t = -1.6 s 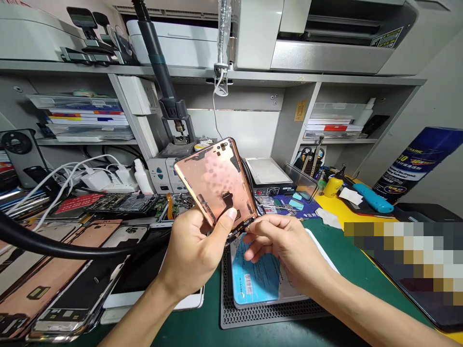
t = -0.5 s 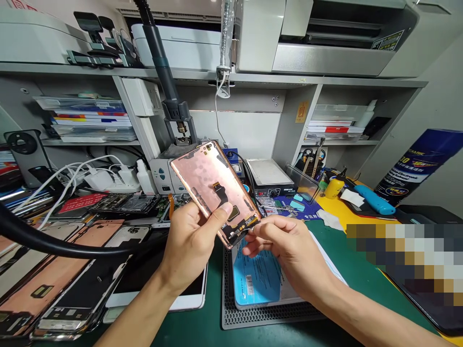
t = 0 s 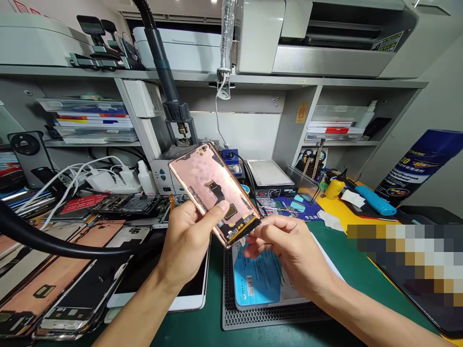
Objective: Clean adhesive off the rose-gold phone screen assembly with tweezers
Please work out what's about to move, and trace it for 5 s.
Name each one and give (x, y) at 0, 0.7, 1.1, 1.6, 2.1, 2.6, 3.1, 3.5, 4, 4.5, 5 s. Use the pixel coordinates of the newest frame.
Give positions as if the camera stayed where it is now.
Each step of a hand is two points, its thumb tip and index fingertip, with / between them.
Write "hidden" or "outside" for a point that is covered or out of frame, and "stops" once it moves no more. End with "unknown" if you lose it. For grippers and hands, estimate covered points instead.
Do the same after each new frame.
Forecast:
rose-gold phone screen assembly: (215, 194) (214, 189) (228, 194) (214, 190) (214, 192) (218, 189) (224, 192) (212, 187) (210, 186) (210, 187) (212, 190)
left hand: (230, 202)/(232, 199) (229, 211)/(226, 230) (236, 223)/(236, 240) (231, 210)/(230, 226) (228, 205)/(229, 208) (234, 218)/(232, 243) (238, 223)/(242, 239) (232, 213)/(234, 232) (232, 209)/(232, 223) (229, 209)/(229, 220) (229, 206)/(232, 209)
right hand: (255, 231)/(254, 241) (254, 226)/(250, 242) (239, 232)/(243, 251) (243, 242)/(248, 251) (244, 245)/(248, 255) (247, 241)/(248, 252) (240, 229)/(248, 251) (240, 231)/(252, 257) (241, 234)/(251, 262) (243, 231)/(253, 260) (243, 233)/(257, 262)

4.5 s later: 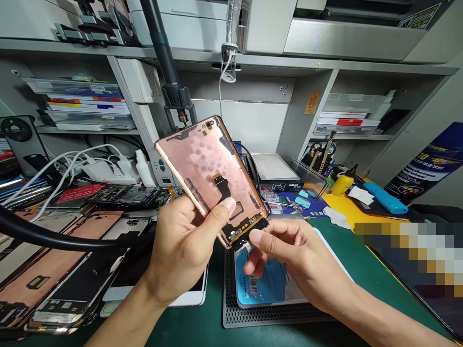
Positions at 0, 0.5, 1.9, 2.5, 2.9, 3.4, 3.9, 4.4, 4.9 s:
rose-gold phone screen assembly: (212, 178) (214, 181) (217, 185) (218, 187) (223, 184) (304, 120) (328, 97) (363, 72) (356, 96)
left hand: (234, 203)/(233, 215) (233, 200)/(237, 203) (234, 195)/(239, 200) (233, 195)/(239, 204) (238, 191)/(242, 195) (327, 128)/(323, 154) (342, 93)/(364, 120) (372, 65)/(416, 102) (356, 95)/(427, 115)
right hand: (248, 228)/(258, 259) (249, 229)/(262, 260) (248, 232)/(257, 264) (249, 235)/(260, 270) (250, 226)/(259, 257) (317, 177)/(300, 202) (350, 153)/(323, 188) (386, 148)/(346, 192) (384, 169)/(343, 211)

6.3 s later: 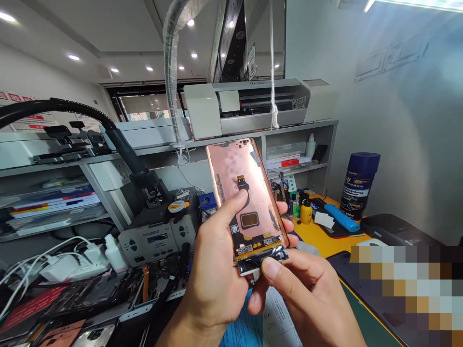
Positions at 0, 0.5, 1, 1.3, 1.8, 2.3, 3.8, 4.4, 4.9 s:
rose-gold phone screen assembly: (245, 200) (240, 190) (244, 189) (246, 190) (242, 192) (243, 198) (242, 197) (241, 191) (252, 189)
left hand: (243, 195)/(281, 203) (246, 194)/(277, 201) (259, 196)/(269, 199) (260, 196)/(274, 203) (243, 192)/(282, 206) (241, 191)/(280, 204) (237, 191)/(277, 203) (236, 186)/(276, 195) (258, 200)/(271, 200)
right hand: (262, 260)/(256, 299) (261, 251)/(257, 289) (272, 238)/(253, 265) (269, 243)/(253, 268) (270, 246)/(256, 277) (268, 250)/(253, 279) (265, 251)/(251, 272) (275, 246)/(250, 275) (258, 244)/(248, 280)

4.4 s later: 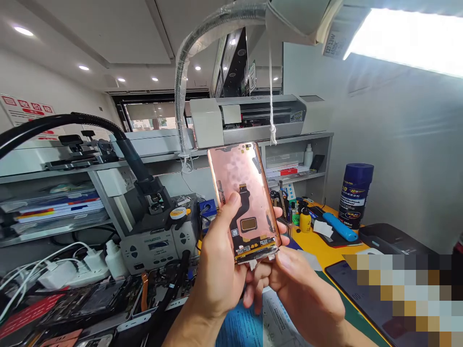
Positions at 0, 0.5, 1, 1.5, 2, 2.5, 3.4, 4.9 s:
rose-gold phone screen assembly: (243, 200) (253, 198) (244, 205) (245, 208) (246, 210) (246, 210) (247, 205) (247, 215)
left hand: (238, 195)/(275, 204) (258, 209)/(270, 209) (247, 201)/(272, 210) (245, 200)/(274, 211) (244, 201)/(274, 214) (246, 199)/(273, 213) (250, 199)/(276, 216) (243, 200)/(273, 214)
right hand: (274, 252)/(251, 281) (258, 250)/(249, 286) (257, 256)/(250, 288) (255, 257)/(249, 288) (254, 259)/(246, 289) (253, 259)/(246, 291) (254, 260)/(249, 288) (255, 262)/(245, 291)

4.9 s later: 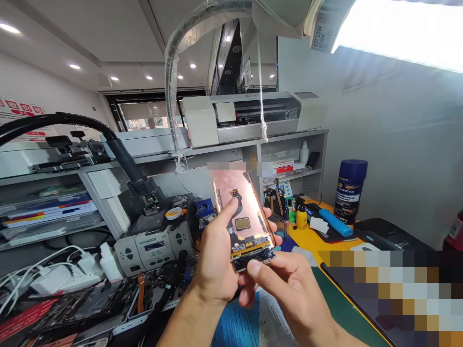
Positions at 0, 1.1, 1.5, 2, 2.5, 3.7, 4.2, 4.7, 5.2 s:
rose-gold phone screen assembly: (241, 214) (230, 204) (245, 197) (230, 200) (229, 206) (229, 207) (230, 210) (230, 210) (232, 203)
left hand: (237, 199)/(267, 212) (229, 192)/(259, 204) (249, 204)/(257, 205) (232, 194)/(258, 205) (228, 194)/(256, 204) (229, 198)/(253, 201) unknown
right hand: (248, 261)/(239, 290) (244, 261)/(242, 284) (257, 247)/(250, 273) (254, 248)/(249, 272) (254, 247)/(246, 269) (254, 246)/(247, 275) (254, 247)/(247, 279) (255, 247)/(247, 273) (260, 249)/(248, 275)

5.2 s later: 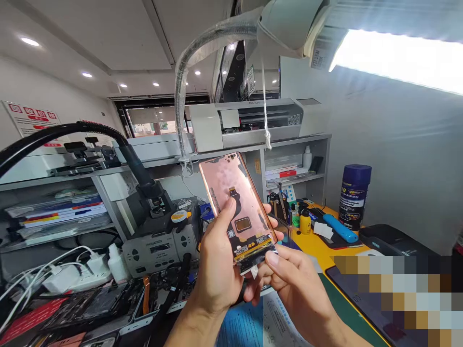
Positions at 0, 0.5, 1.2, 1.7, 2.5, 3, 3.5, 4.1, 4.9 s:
rose-gold phone screen assembly: (237, 207) (233, 209) (244, 200) (238, 210) (242, 215) (243, 219) (243, 220) (242, 219) (224, 204)
left hand: (233, 200)/(266, 206) (229, 197)/(263, 204) (253, 206)/(264, 210) (245, 203)/(264, 207) (243, 207)/(265, 211) (245, 207)/(267, 211) (243, 207)/(266, 212) (244, 208)/(266, 212) (231, 197)/(254, 201)
right hand: (264, 252)/(252, 278) (262, 255)/(248, 283) (251, 257)/(247, 281) (253, 265)/(248, 281) (255, 267)/(249, 286) (254, 267)/(247, 287) (253, 267)/(246, 286) (254, 269)/(247, 287) (255, 267)/(245, 275)

